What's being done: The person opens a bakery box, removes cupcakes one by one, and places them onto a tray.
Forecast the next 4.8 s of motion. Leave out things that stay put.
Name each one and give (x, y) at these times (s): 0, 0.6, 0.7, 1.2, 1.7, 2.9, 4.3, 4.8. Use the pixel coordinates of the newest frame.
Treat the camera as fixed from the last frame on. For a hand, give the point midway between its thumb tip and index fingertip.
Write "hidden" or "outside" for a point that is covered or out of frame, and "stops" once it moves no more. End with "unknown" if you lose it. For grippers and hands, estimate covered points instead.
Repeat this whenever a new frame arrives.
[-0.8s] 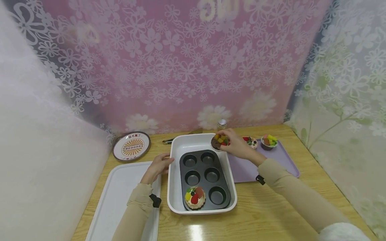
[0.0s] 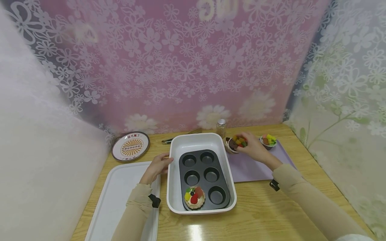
chocolate cupcake with fruit topping: (238, 143) (238, 155) (237, 156) (237, 158) (237, 159) hidden (236, 161) (236, 161)
right hand: (239, 141) (239, 153) (239, 154) (238, 157) (239, 156) (217, 151) (195, 193) (196, 198)

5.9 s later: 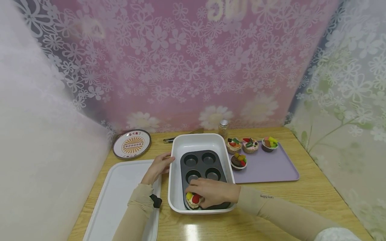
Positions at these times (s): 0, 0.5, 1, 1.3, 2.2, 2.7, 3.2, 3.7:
white cream cupcake with red and yellow fruit: (195, 199) (194, 193) (195, 185) (202, 173) (245, 145) (257, 149) (258, 155) (258, 158)
right hand: (197, 199) (195, 193) (197, 184) (203, 173) (245, 145) (258, 147) (260, 154) (258, 156)

